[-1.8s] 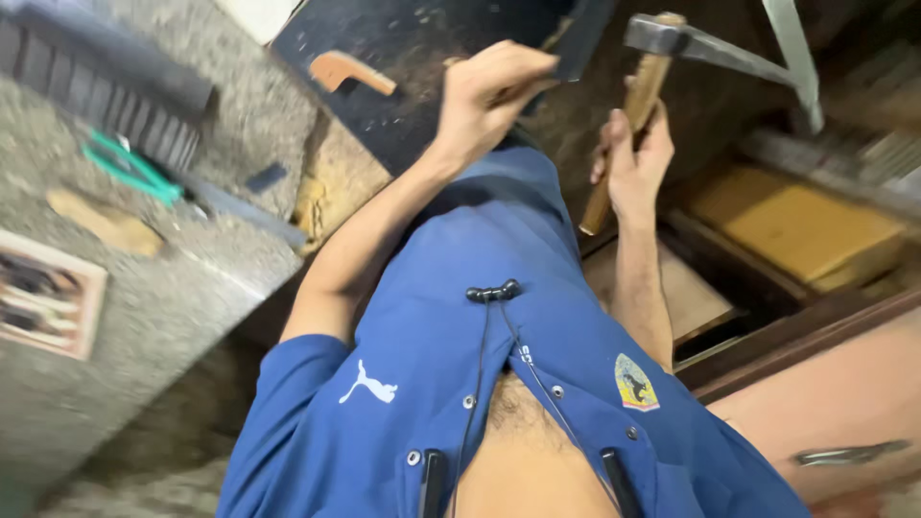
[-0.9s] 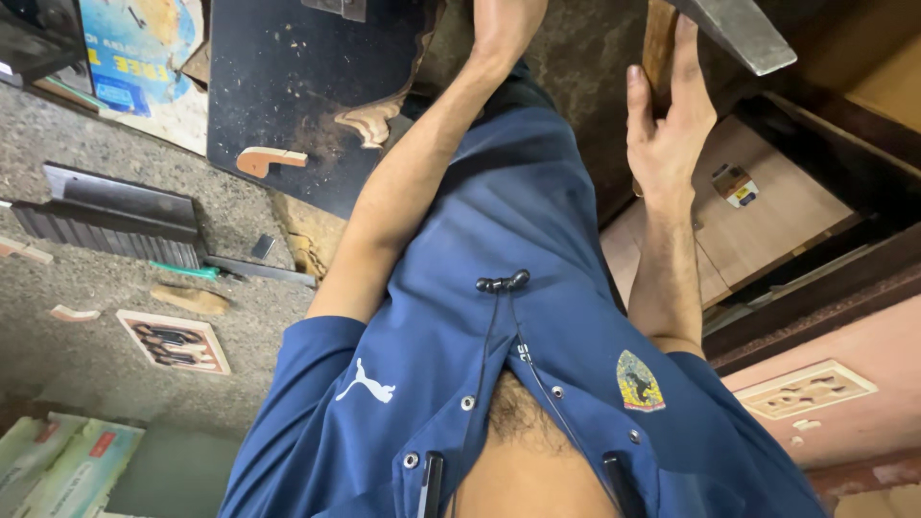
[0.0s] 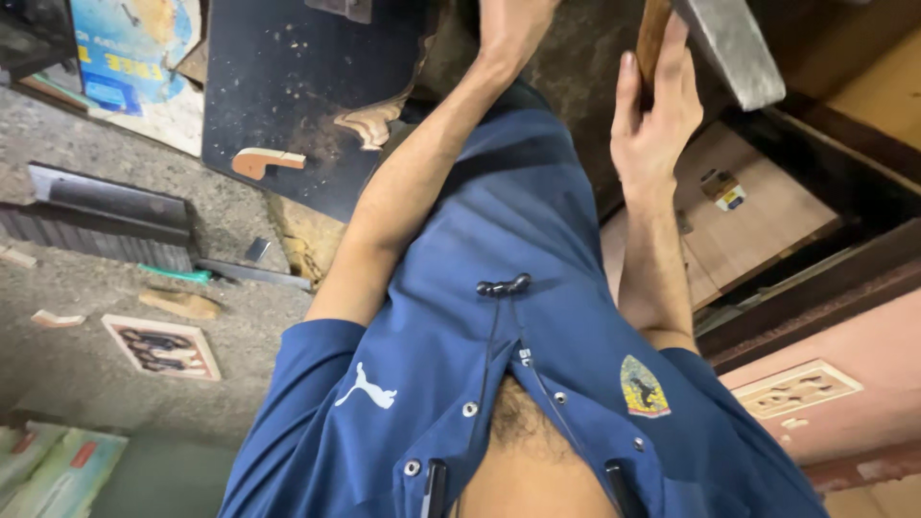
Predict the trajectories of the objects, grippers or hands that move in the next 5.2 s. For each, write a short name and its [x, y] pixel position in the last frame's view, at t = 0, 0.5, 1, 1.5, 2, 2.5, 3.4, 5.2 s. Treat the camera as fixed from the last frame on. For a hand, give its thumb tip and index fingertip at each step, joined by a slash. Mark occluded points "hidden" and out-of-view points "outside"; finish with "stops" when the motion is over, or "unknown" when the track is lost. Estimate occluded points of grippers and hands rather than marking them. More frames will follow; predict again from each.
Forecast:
wooden-handled hammer: [655, 32] [668, 25] [674, 66] [350, 101] [324, 140] stops
curved orange wooden piece: [265, 160] [265, 160] [265, 160] hidden hidden hidden [261, 229] [233, 159]
dark metal strip: hidden hidden [563, 9] [277, 158] [274, 144] [280, 179] [290, 235] hidden
right hand: [633, 52]/[681, 13] [639, 52]/[689, 11] [641, 95]/[707, 52] [372, 135]/[336, 91] [253, 225]/[253, 226] unknown

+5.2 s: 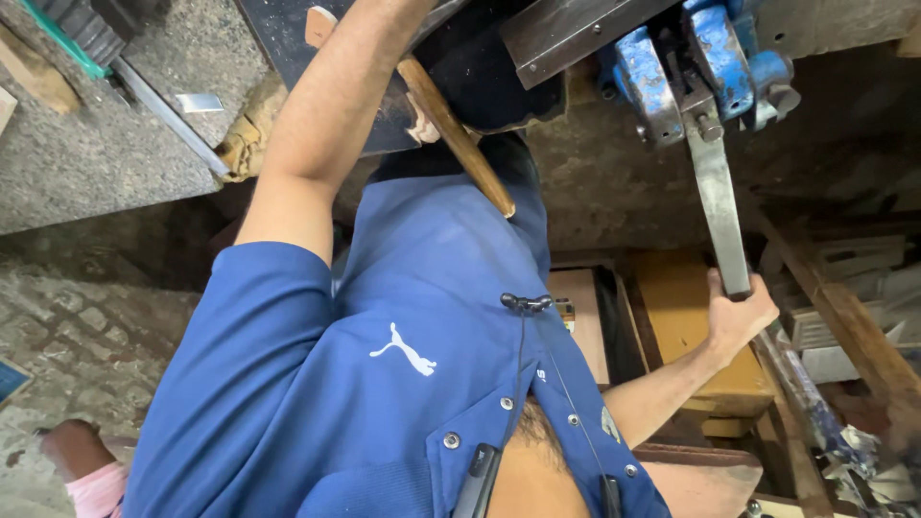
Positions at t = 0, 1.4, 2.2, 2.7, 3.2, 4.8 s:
curved orange wooden piece: [321, 27] [321, 27] [321, 27] [232, 104] [228, 147] [265, 161]
right hand: [716, 276]/[735, 288] [505, 126]/[574, 66] [348, 35]/outside [220, 69]/[209, 15] [212, 112]/[222, 82] [225, 131]/[253, 119]

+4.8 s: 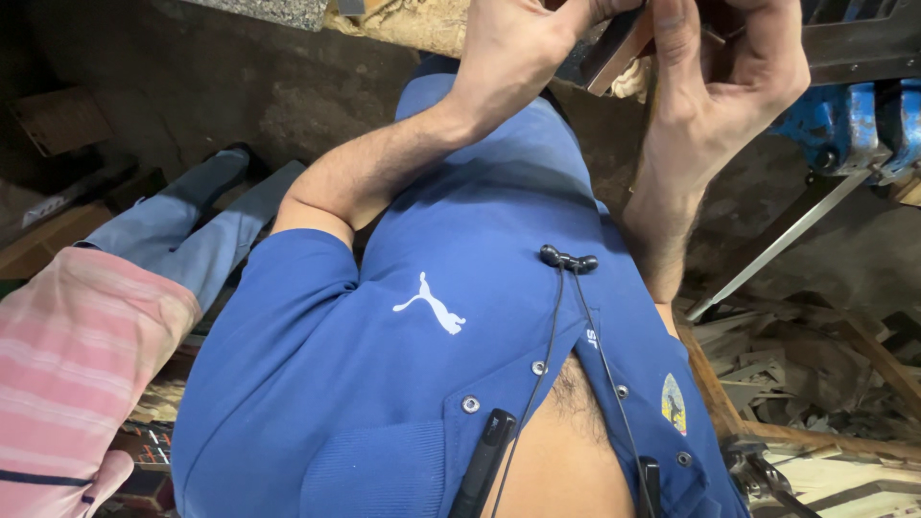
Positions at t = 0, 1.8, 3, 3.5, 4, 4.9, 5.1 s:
curved orange wooden piece: [627, 46] hidden hidden hidden outside stops
dark metal strip: [594, 50] hidden hidden hidden hidden outside outside
steel lever of blue bench shear: [777, 245] [638, 267] [635, 263] [642, 265] [764, 240] stops
right hand: outside [617, 334]/[627, 345] [613, 319]/[623, 328] [615, 315]/[625, 324] [727, 196]/[746, 200] outside outside

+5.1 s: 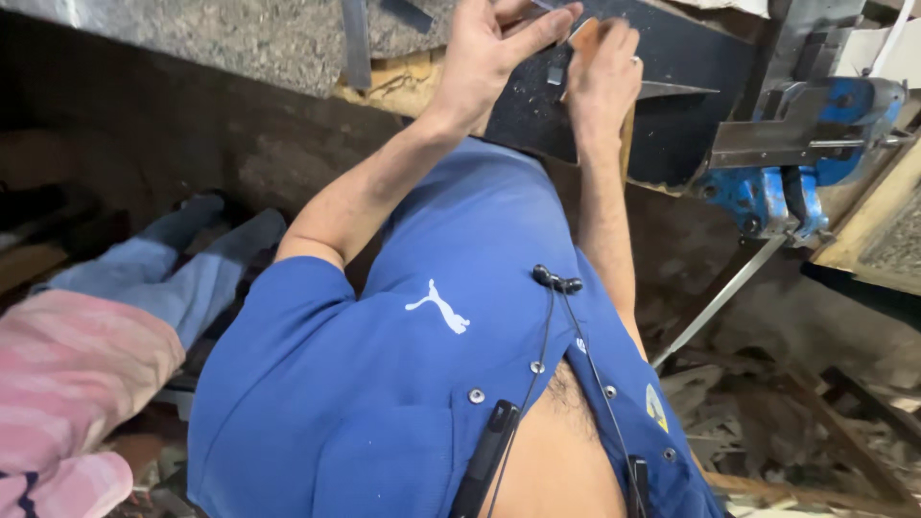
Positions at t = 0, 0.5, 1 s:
curved orange wooden piece: [583, 43] [577, 72] [578, 98]
dark metal strip: [547, 7] [574, 77] hidden
left hand: [555, 24]/[562, 1] [582, 45]/[581, 23] [587, 57]/[589, 59]
right hand: [577, 42]/[603, 18] [611, 15]/[627, 14] [629, 51]/[632, 52]

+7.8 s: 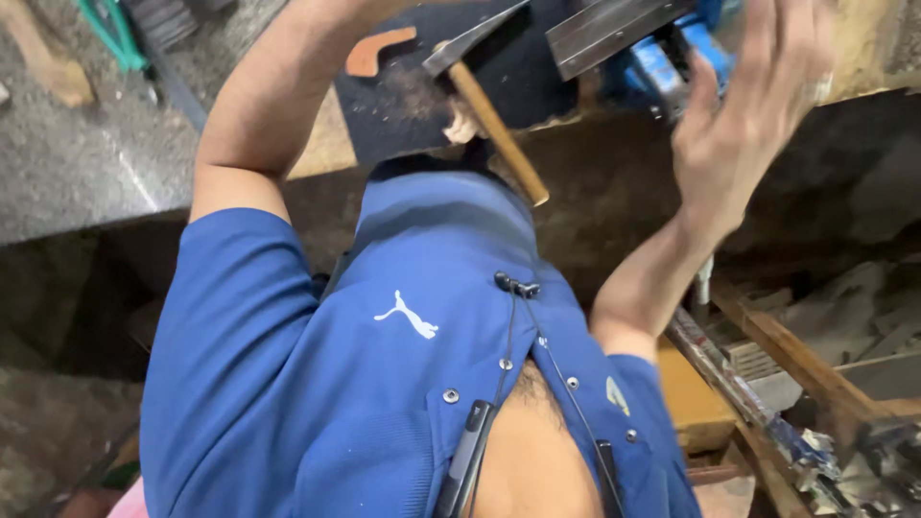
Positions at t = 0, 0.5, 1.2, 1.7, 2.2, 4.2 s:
curved orange wooden piece: [374, 48] [409, 34] [402, 35] [387, 71] [387, 98] [436, 23]
dark metal strip: hidden [388, 41] [383, 72] [366, 66] hidden hidden
steel lever of blue bench shear: [705, 270] [705, 270] [705, 270] [705, 270] [705, 270] [689, 238]
right hand: [695, 76]/[737, 33] [432, 55]/[423, 39] [410, 43]/outside [382, 96]/[396, 40] [380, 64]/[388, 43] [689, 308]/[711, 327]

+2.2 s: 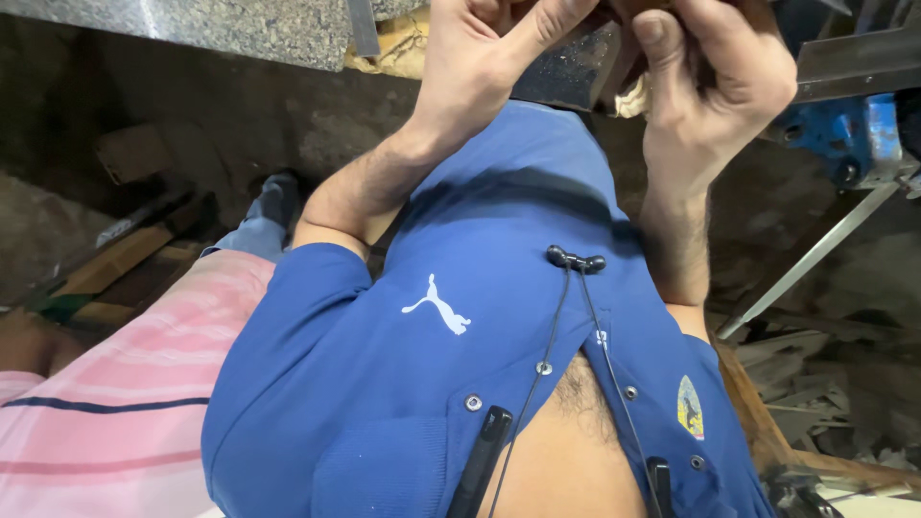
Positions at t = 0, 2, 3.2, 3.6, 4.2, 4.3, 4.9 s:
curved orange wooden piece: [623, 50] outside outside outside outside outside outside
steel lever of blue bench shear: [804, 260] [703, 265] [703, 266] [733, 252] [803, 261] stops
right hand: [638, 7]/outside [681, 326]/[693, 349] [682, 317]/[694, 327] [699, 297]/[721, 306] outside outside outside

